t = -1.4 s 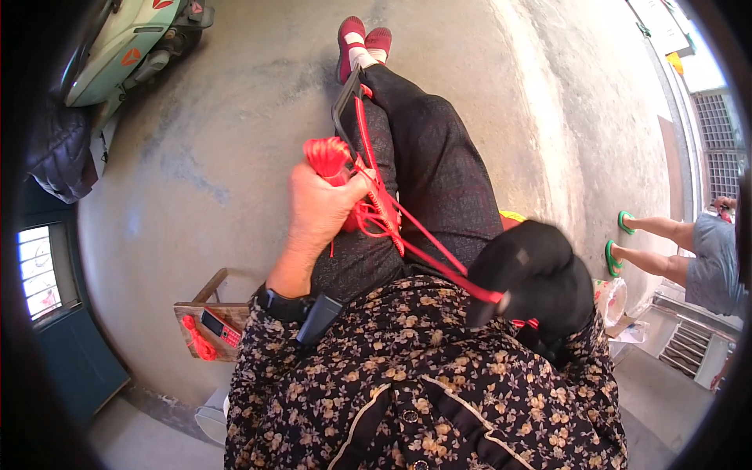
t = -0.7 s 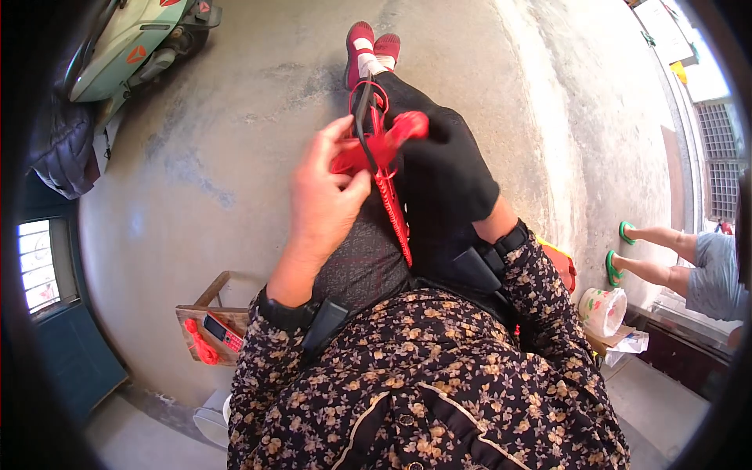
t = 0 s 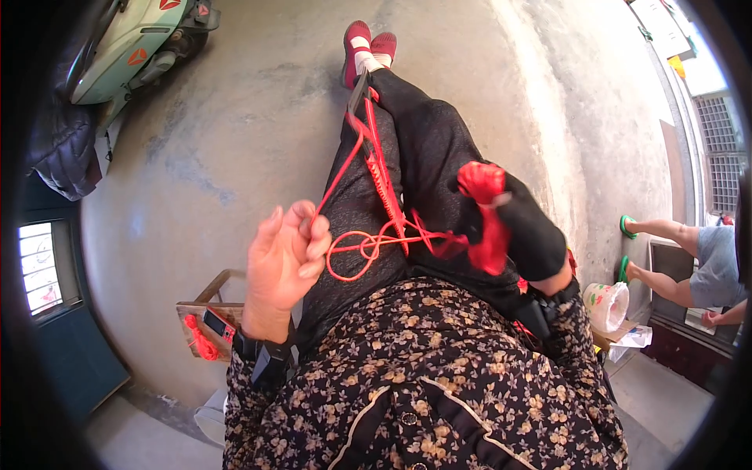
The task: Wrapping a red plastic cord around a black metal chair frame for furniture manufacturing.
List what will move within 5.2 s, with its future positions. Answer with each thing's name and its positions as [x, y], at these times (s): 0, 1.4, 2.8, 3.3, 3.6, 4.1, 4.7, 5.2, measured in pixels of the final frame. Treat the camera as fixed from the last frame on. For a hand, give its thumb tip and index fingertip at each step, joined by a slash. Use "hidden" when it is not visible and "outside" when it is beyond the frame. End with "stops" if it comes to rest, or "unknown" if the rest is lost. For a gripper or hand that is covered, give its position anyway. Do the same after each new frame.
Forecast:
red plastic cord bundle: [488, 211] [375, 207] [368, 145] [183, 291] [162, 315] [345, 183] [280, 138] [338, 155]
black metal chair frame with red wrapping: [376, 159] [352, 170] [369, 167] [373, 162] [373, 162] [366, 157] [369, 162] [367, 167]
left hand: [266, 206]/[307, 205] [333, 180]/[340, 170] [352, 170]/[351, 148] [123, 294]/[151, 274] [126, 300]/[149, 294] [375, 188]/[359, 168] [278, 155]/[268, 131] [338, 171]/[329, 158]
right hand: [491, 198]/[460, 180] [369, 230]/[384, 202] [401, 161]/[383, 121] [370, 168]/[371, 89] [384, 280]/[384, 258] [426, 269]/[424, 274] [392, 133]/[395, 95] [372, 167]/[369, 132]

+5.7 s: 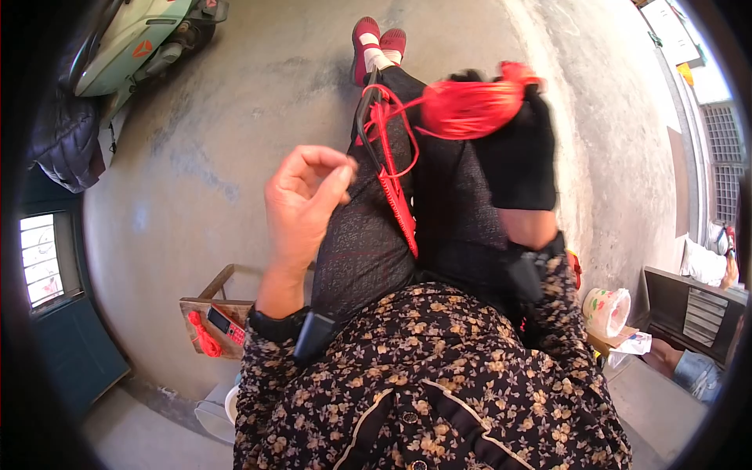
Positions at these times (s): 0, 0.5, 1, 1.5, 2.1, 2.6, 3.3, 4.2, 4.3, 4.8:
red plastic cord bundle: [476, 106] [526, 222] [400, 191] [471, 137] [285, 171] [209, 229] [264, 144] [525, 270] [511, 241] [397, 192]
black metal chair frame with red wrapping: [385, 168] [385, 168] [376, 156] [382, 169] [385, 167] [385, 167] [385, 167] [385, 167] [385, 167] [381, 159]
left hand: [346, 170]/[342, 159] [308, 212]/[336, 236] [321, 275]/[335, 288] [336, 151]/[344, 120] [203, 162]/[236, 137] [192, 215]/[200, 194] [284, 152]/[273, 129] [292, 183]/[342, 173] [283, 198]/[332, 185] [277, 295]/[304, 288]
right hand: [496, 88]/[471, 69] [547, 216]/[510, 182] [384, 208]/[389, 189] [470, 124]/[469, 88] [422, 138]/[447, 75] [441, 277]/[439, 274] [465, 103]/[468, 83] [544, 285]/[475, 260] [542, 252]/[475, 237] [379, 209]/[384, 191]

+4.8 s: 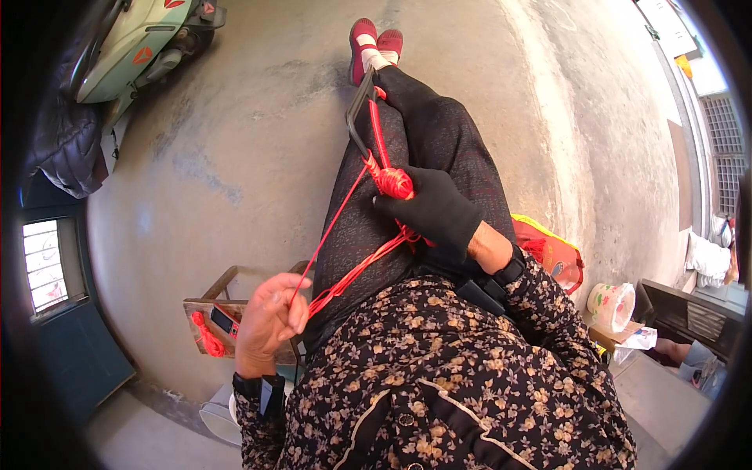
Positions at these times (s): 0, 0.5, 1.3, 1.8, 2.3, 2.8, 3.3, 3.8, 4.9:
red plastic cord bundle: [396, 188] [474, 148] [209, 227] [257, 221] [343, 196] [264, 164] [280, 185] [257, 156] [262, 157]
left hand: [278, 291]/[305, 284] [236, 240]/[251, 201] [153, 193]/[173, 194] [243, 210]/[243, 190] [349, 174]/[340, 164] [264, 172]/[256, 145] [286, 189]/[278, 164] [250, 169]/[240, 141] [251, 161]/[245, 137]
right hand: [378, 205]/[383, 187] [472, 132]/[465, 112] [393, 150]/[413, 77] [438, 279]/[435, 273] [475, 229]/[464, 234] [528, 196]/[521, 196] [553, 288]/[551, 291] [510, 343]/[514, 346] [530, 282]/[532, 278]

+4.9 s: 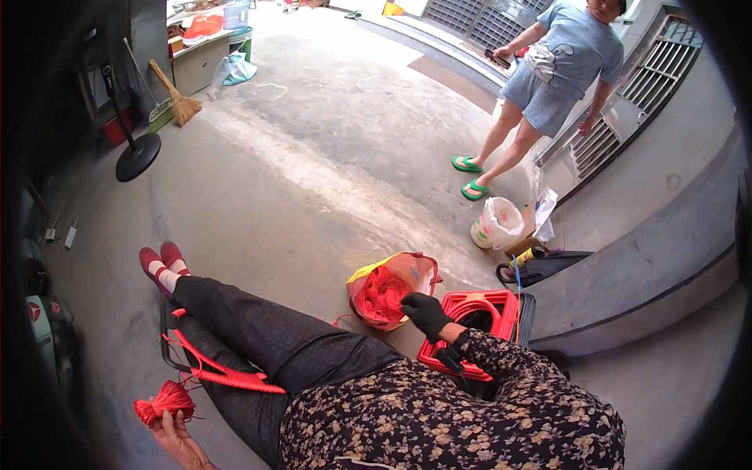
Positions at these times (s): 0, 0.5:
right hand: [404, 307]/[404, 302] [477, 277]/[491, 265]

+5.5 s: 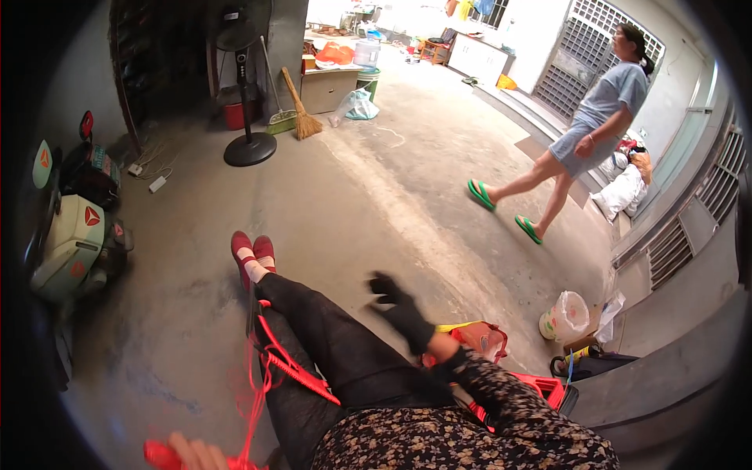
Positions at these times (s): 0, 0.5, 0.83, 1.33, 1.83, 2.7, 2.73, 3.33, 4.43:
red plastic cord bundle: [188, 457] [181, 465] [240, 399] [113, 445] hidden [208, 405] [207, 407] [269, 384] [208, 378]
left hand: outside/[193, 469] outside/[180, 462] [243, 382]/[241, 374] unknown
right hand: [376, 306]/[378, 275] [317, 383]/[300, 375] [357, 383]/[356, 383] [340, 346]/[329, 327] [275, 339]/[256, 316] [276, 352]/[260, 334] [266, 352]/[249, 333] [292, 347]/[287, 352] [294, 304]/[287, 305]

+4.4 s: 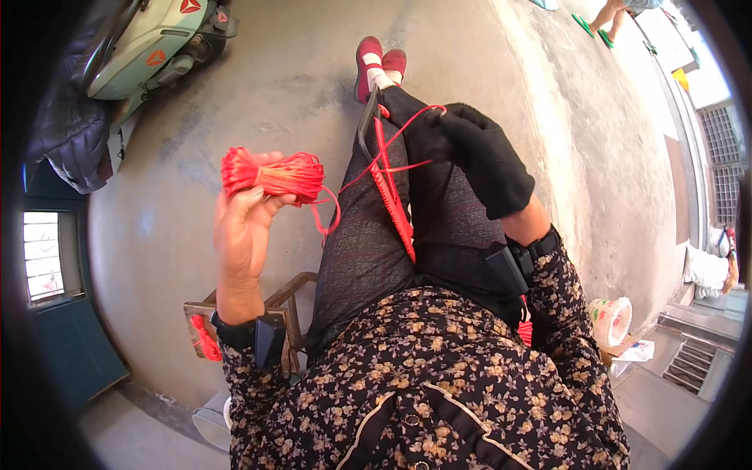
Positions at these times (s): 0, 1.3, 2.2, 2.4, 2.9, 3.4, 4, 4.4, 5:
red plastic cord bundle: [273, 175] [534, 203] [415, 301] [437, 232] [410, 305] [426, 229] [426, 276] [420, 234] [329, 264]
left hand: [256, 184]/[261, 153] [395, 254]/[395, 262] [396, 248]/[393, 256] [410, 260]/[406, 261] [407, 254]/[403, 260] [414, 263]/[409, 270] [408, 246]/[408, 249] [366, 215]/[365, 223] [322, 242]/[338, 222]
right hand: [445, 120]/[430, 119] [558, 194]/[512, 172] [436, 292]/[429, 271] [438, 254]/[444, 197] [436, 304]/[422, 278] [450, 247]/[452, 207] [446, 269]/[441, 252] [435, 232]/[436, 209] [409, 275]/[392, 236]

